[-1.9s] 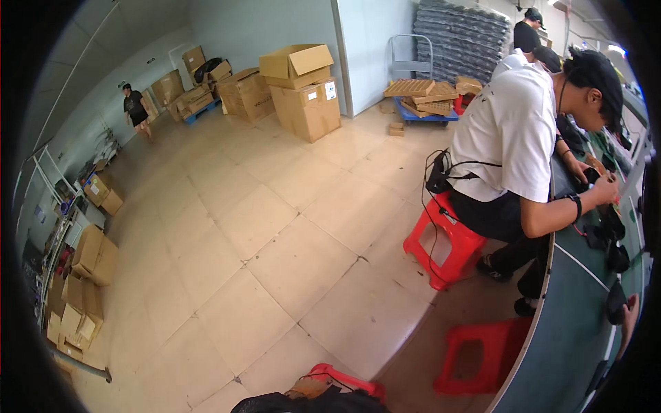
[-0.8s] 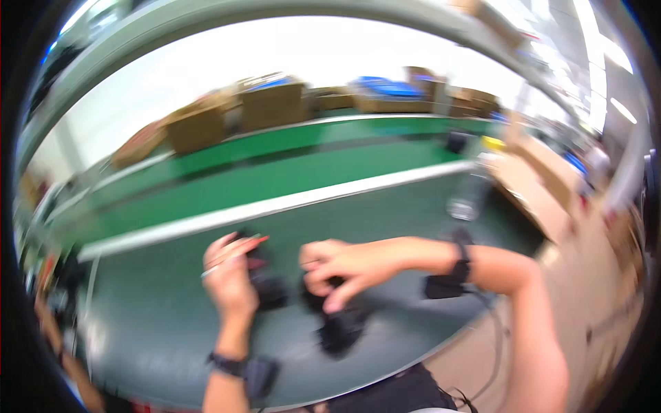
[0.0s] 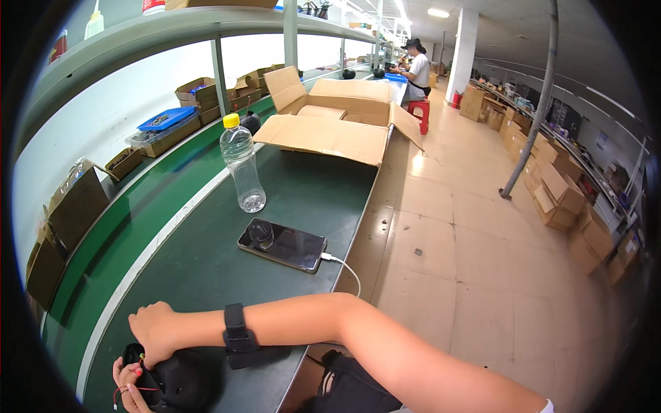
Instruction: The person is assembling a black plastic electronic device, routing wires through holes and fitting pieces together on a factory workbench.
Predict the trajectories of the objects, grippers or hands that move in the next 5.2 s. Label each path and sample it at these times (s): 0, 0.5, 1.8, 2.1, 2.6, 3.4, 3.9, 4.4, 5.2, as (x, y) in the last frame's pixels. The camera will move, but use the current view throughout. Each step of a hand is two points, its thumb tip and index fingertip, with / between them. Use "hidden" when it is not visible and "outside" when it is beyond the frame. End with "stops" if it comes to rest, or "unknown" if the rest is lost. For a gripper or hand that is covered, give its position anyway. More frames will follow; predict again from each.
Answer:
black housing half with speaker and wires: (143, 380) (161, 392) (162, 393) (166, 391) (166, 392) (166, 392) (166, 393) (166, 394) (182, 387)
black plastic cover half: (191, 378) (191, 366) (192, 371) (190, 368) (190, 368) (190, 368) (189, 369) (189, 369) (179, 361)
left hand: (130, 382)/(136, 367) (140, 382)/(150, 370) (145, 386)/(153, 375) (148, 384)/(158, 377) (148, 385)/(160, 382) (149, 388)/(157, 377) unknown
right hand: (155, 366)/(148, 326) (160, 335)/(150, 323) (155, 333)/(153, 337) (154, 331)/(153, 338) (152, 333)/(153, 340) (152, 333)/(152, 338) (152, 336)/(151, 339) (155, 338)/(149, 341) (170, 318)/(156, 325)

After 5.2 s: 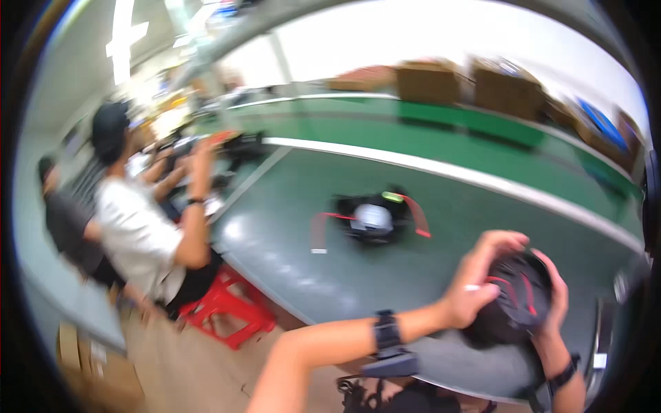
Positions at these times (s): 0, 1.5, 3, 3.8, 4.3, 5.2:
black housing half with speaker and wires: (496, 301) (510, 274) (489, 212) (475, 216) (509, 144) (490, 157)
black plastic cover half: (530, 296) (540, 269) (514, 220) (507, 221) (524, 149) (515, 155)
left hand: (499, 290)/(515, 238) (518, 251)/(498, 211) (428, 200)/(447, 189) (445, 203)/(455, 188) (457, 217)/(464, 207) (496, 236)/(498, 232)
right hand: (558, 272)/(532, 251) (563, 264)/(544, 252) (512, 199)/(491, 189) (522, 198)/(500, 188) (538, 139)/(539, 136) (392, 187)/(419, 195)

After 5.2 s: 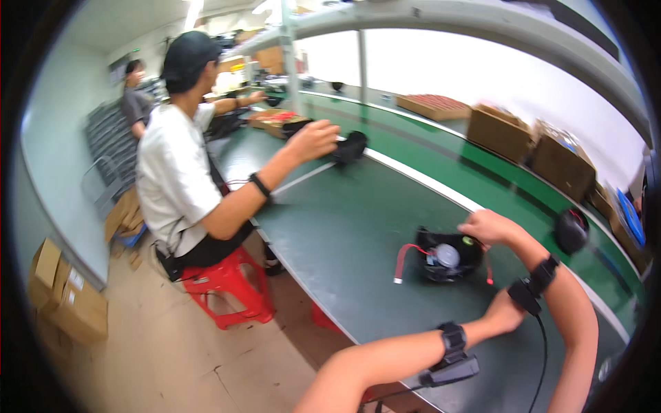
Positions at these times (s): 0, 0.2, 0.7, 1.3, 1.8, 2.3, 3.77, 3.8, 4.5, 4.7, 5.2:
black housing half with speaker and wires: (449, 255) (461, 246) (561, 297) (527, 319) (527, 318) (525, 319) (535, 345) (534, 344) (548, 337) stops
left hand: (528, 299)/(530, 296) (530, 305)/(530, 305) (516, 250)/(527, 254) (539, 288)/(540, 273) (536, 287)/(539, 268) (536, 289)/(538, 273) (523, 336)/(536, 318) (520, 336)/(535, 318) (522, 338)/(549, 310) stops
right hand: (456, 229)/(476, 243) (485, 218)/(484, 222) (583, 256)/(580, 253) (566, 308)/(568, 300) (537, 339)/(529, 330) (547, 332)/(551, 326) (544, 320)/(548, 313) (543, 321)/(547, 314) (549, 336)/(542, 331) (550, 332)/(546, 331) (550, 339)/(554, 335)

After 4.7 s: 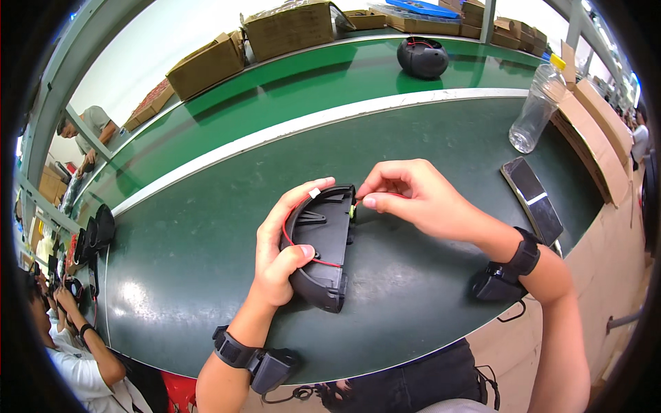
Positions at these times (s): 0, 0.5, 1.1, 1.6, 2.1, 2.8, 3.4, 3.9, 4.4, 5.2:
black housing half with speaker and wires: (322, 248) (322, 248) (342, 260) (342, 261) (343, 258) (342, 260) (354, 266) (320, 236) (324, 182) (332, 247)
black plastic cover half: (103, 226) (103, 226) (103, 226) (103, 226) (103, 226) (103, 226) (103, 226) (103, 226) (103, 236) (106, 170)
left hand: (309, 256)/(327, 182) (308, 256)/(326, 184) (328, 264)/(339, 197) (325, 264)/(335, 235) (327, 272)/(339, 249) (350, 276)/(357, 220) (344, 272)/(372, 230) (319, 219)/(322, 193) (337, 202)/(335, 183) (323, 199)/(326, 175)
right hand: (367, 200)/(363, 202) (370, 213)/(368, 206) (339, 216)/(328, 204) (347, 223)/(330, 193) (374, 223)/(346, 192) (364, 226)/(336, 194) (375, 211)/(350, 174) (116, 207)/(117, 170) (107, 237)/(106, 230) (85, 194)/(87, 154)

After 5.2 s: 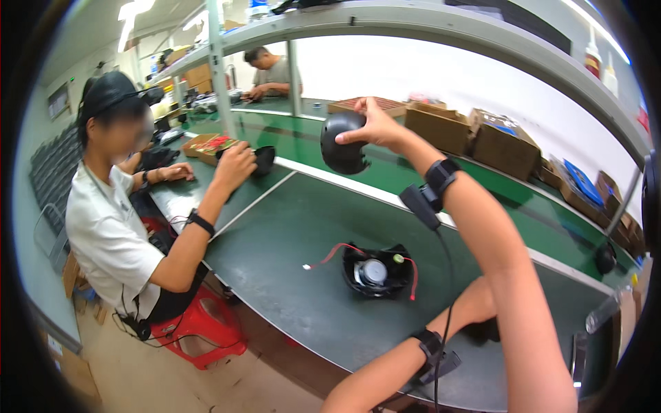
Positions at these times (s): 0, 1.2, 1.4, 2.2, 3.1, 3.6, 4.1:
black housing half with speaker and wires: (485, 326) (488, 307) (490, 305) (495, 311) (500, 313) (501, 313) (500, 322)
black plastic cover half: (344, 142) (516, 316) (515, 314) (517, 316) (519, 318) (519, 319) (524, 322)
left hand: (504, 296)/(509, 284) (490, 303)/(504, 289) (489, 306)/(503, 290) (493, 311)/(507, 294) (495, 310)/(510, 279) (495, 310)/(514, 279) (498, 322)/(510, 293)
right hand: (327, 144)/(345, 116) (499, 340)/(527, 282) (497, 333)/(523, 283) (529, 304)/(527, 283) (533, 304)/(530, 285) stops

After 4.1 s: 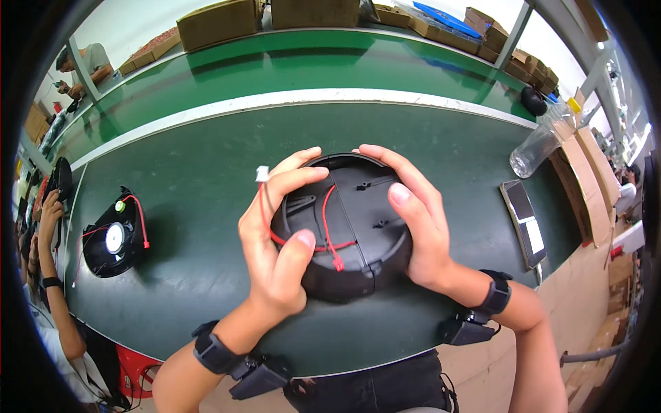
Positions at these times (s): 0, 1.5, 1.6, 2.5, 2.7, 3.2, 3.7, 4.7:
black housing half with speaker and wires: (318, 232) (321, 226) (322, 227) (321, 217) (303, 201) (304, 197) (271, 193) (273, 185)
black plastic cover half: (374, 217) (374, 205) (375, 206) (383, 198) (357, 159) (358, 154) (374, 135) (296, 120)
left hand: (305, 238)/(318, 172) (336, 290)/(346, 144) (337, 290)/(347, 145) (333, 238)/(329, 135) (265, 181)/(302, 139) (246, 152)/(304, 143) (304, 215)/(310, 184) (321, 210)/(226, 88)
right hand: (389, 186)/(367, 150) (388, 203)/(366, 151) (388, 203)/(366, 151) (429, 141)/(376, 129) (375, 255)/(394, 117) (335, 243)/(386, 124) (328, 276)/(432, 84) (301, 225)/(337, 83)

